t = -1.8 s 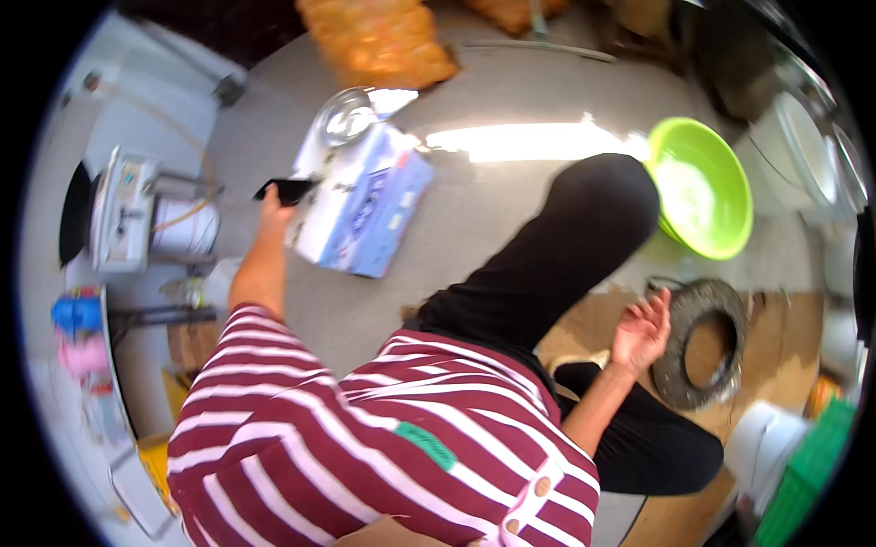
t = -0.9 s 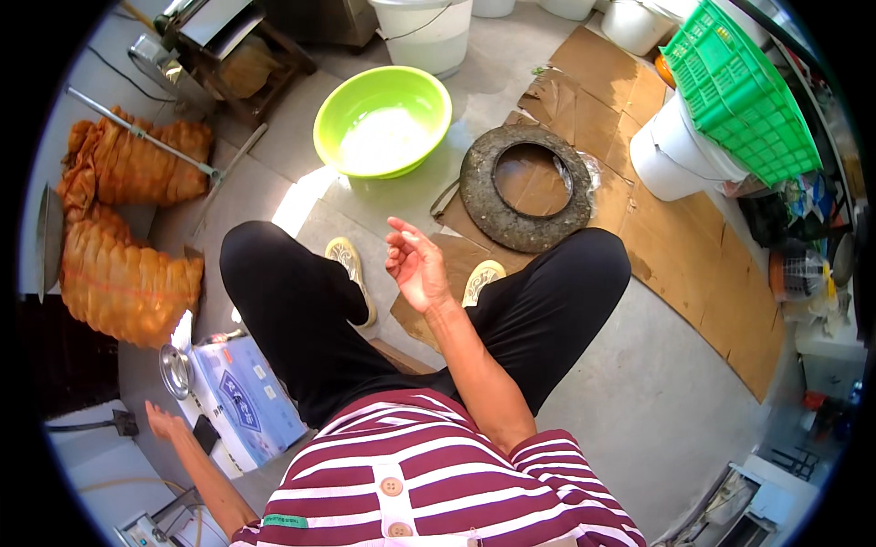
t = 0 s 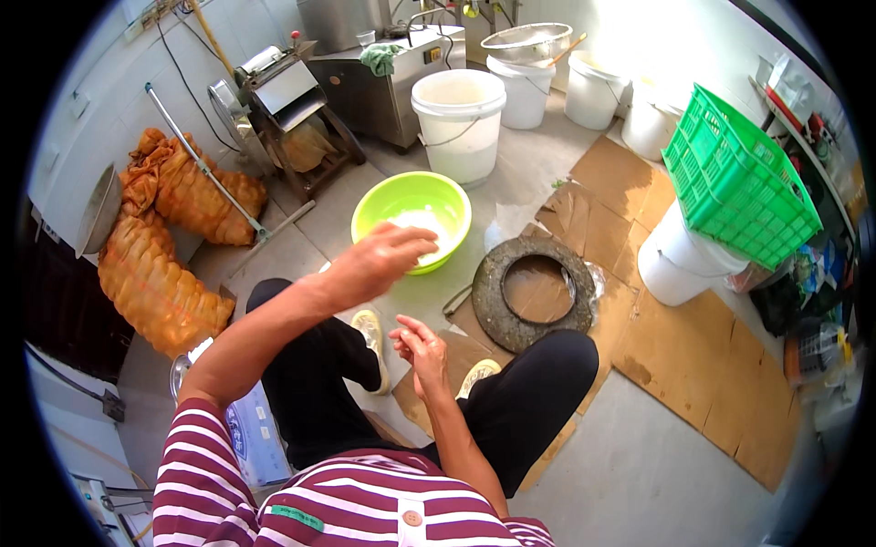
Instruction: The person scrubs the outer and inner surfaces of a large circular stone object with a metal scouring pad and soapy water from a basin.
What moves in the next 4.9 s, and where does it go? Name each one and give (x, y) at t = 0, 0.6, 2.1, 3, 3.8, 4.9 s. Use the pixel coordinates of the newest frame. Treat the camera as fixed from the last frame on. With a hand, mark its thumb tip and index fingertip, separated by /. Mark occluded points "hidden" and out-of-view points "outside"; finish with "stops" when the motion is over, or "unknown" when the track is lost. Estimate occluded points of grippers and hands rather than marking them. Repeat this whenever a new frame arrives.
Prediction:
left hand: (407, 265)/(428, 249) (437, 311)/(439, 296) (442, 335)/(440, 330) (436, 296)/(440, 285) (438, 300)/(448, 287) (438, 299)/(447, 286)
right hand: (406, 331)/(401, 317) (409, 383)/(411, 368) (429, 389)/(434, 365) (545, 200)/(542, 196) (555, 202)/(553, 200) (567, 201)/(564, 203)

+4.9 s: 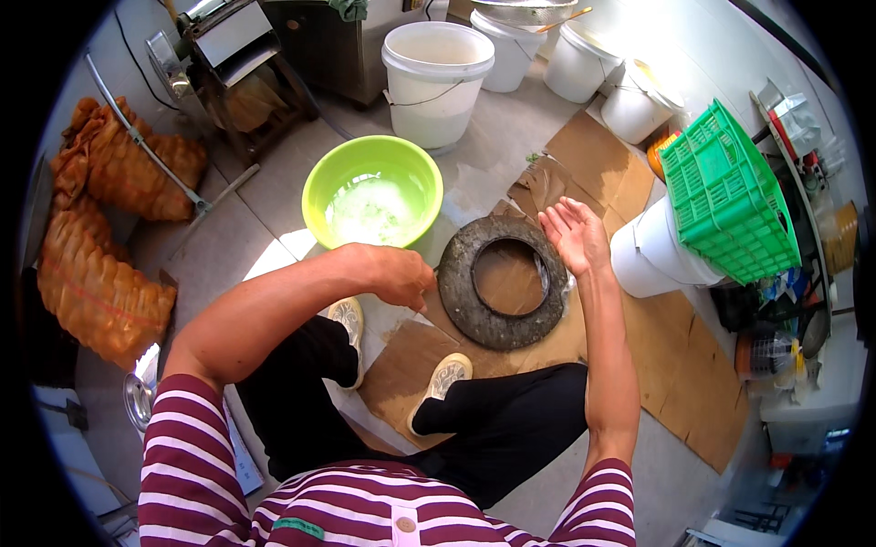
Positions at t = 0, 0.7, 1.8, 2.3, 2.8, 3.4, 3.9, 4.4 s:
right hand: (569, 200)/(562, 198) (573, 200)/(574, 194) (523, 265)/(515, 233) (513, 290)/(508, 254) (510, 287)/(508, 261) (514, 284)/(511, 261) stops

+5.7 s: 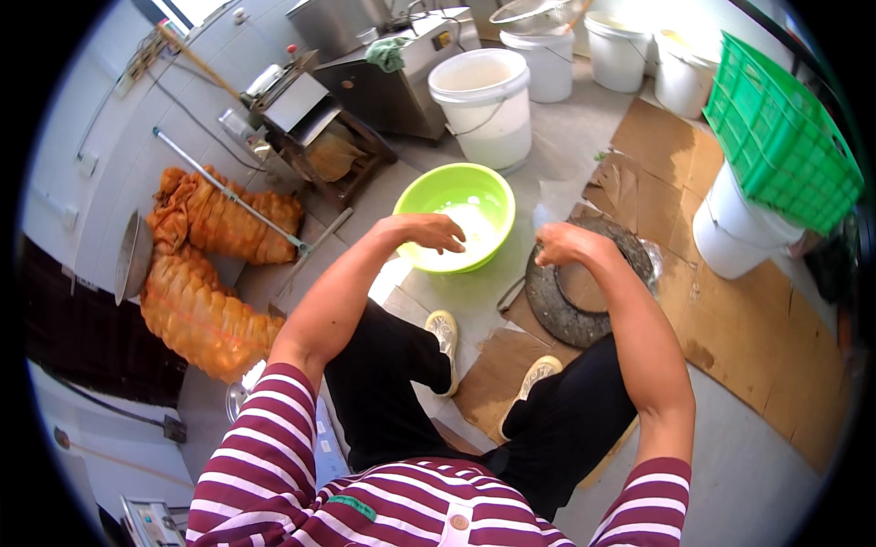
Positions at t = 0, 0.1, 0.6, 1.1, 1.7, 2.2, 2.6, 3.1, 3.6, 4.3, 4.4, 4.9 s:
lime green plastic basin: (456, 215) (456, 215) (456, 215) (457, 228) stops
steel wool scouring pad: (398, 23) (398, 23) (398, 23) (398, 23) (398, 23) (398, 23) (398, 23) (414, 22) (397, 14) (459, 175) (473, 210) (479, 229)
left hand: (461, 250)/(458, 242) (444, 247)/(442, 238) (376, 239)/(372, 237) (396, 210)/(396, 224) (365, 98)/(368, 101) (406, 34)/(404, 34) (405, 43)/(407, 45) (404, 43)/(407, 44) (402, 43)/(407, 43) (397, 46)/(393, 39) (399, 53)/(396, 45) (417, 94)/(419, 88)
right hand: (539, 264)/(544, 247) (538, 263)/(545, 249) (556, 255)/(560, 245) (511, 194)/(524, 201) (518, 197)/(524, 212) (528, 193)/(535, 192) (408, 31)/(407, 28) (411, 26)/(414, 26) (398, 7)/(399, 8) (480, 183)/(478, 177) (489, 216)/(488, 215) (491, 228)/(489, 225)

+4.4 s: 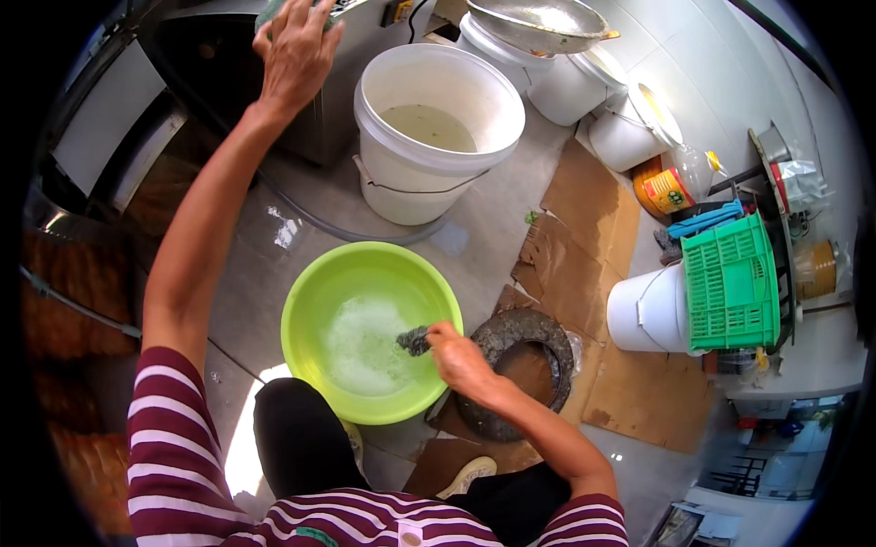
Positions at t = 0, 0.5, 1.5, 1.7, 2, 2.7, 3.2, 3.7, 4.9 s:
steel wool scouring pad: (413, 341) (405, 342) (398, 342) (398, 351) (415, 359) (511, 355) (483, 364) (493, 322) (520, 315)
left hand: (335, 24)/(334, 2) (381, 171)/(378, 143) (426, 297)/(432, 264) (429, 300)/(431, 266) (430, 296)/(423, 274) (429, 299)/(422, 282) (431, 306)/(425, 289) (431, 312)/(434, 292) (278, 315)/(245, 301)
right hand: (436, 349)/(431, 343) (419, 337)/(416, 333) (414, 347)/(412, 349) (418, 348)/(414, 346) (433, 352)/(428, 346) (520, 347)/(521, 339) (490, 365)/(492, 358) (501, 321)/(504, 319) (532, 318)/(530, 321)

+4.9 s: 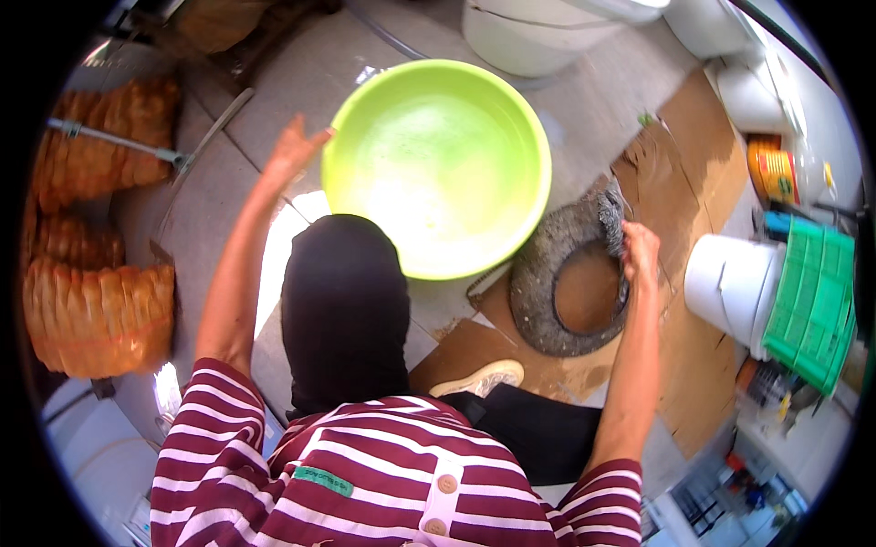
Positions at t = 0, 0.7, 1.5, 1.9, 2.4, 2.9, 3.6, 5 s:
lime green plastic basin: (437, 170) (415, 158) (322, 113) stops
large dark stone ring: (575, 280) (575, 280) (575, 280) (575, 280) (585, 282) (522, 237) (466, 186) (470, 186)
steel wool scouring pad: (610, 215) (553, 191) (432, 119) (587, 209) (585, 278) (513, 218) (476, 175) (370, 106)
left hand: (333, 131)/(300, 116) (338, 154)/(338, 142) (245, 114)/(248, 112) (276, 132)/(271, 105) (323, 174)/(318, 152) (316, 171)/(318, 150) (305, 170)/(311, 151) (313, 157)/(298, 135)
right hand: (622, 225)/(619, 228) (556, 201)/(539, 181) (446, 130)/(436, 123) (595, 215)/(590, 203) (594, 278)/(588, 280) (518, 223)/(520, 223) (488, 184)/(489, 183) (388, 95)/(392, 95)

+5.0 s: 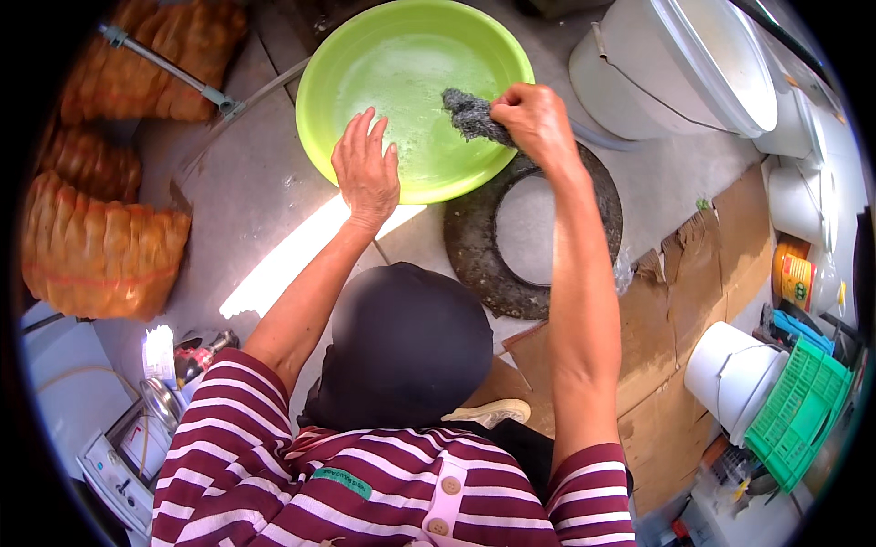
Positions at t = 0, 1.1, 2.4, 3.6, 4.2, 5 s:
steel wool scouring pad: (475, 116) (577, 153) (588, 269) (596, 270) (614, 261) (564, 276)
left hand: (392, 149)/(384, 120) (383, 147)/(388, 128) (377, 142)/(385, 129) (373, 141)/(384, 127) stops
right hand: (499, 112)/(502, 113) (586, 170)/(594, 150) (577, 279)/(601, 272) (584, 274)/(604, 269) (600, 263)/(615, 259) (558, 280)/(578, 272)

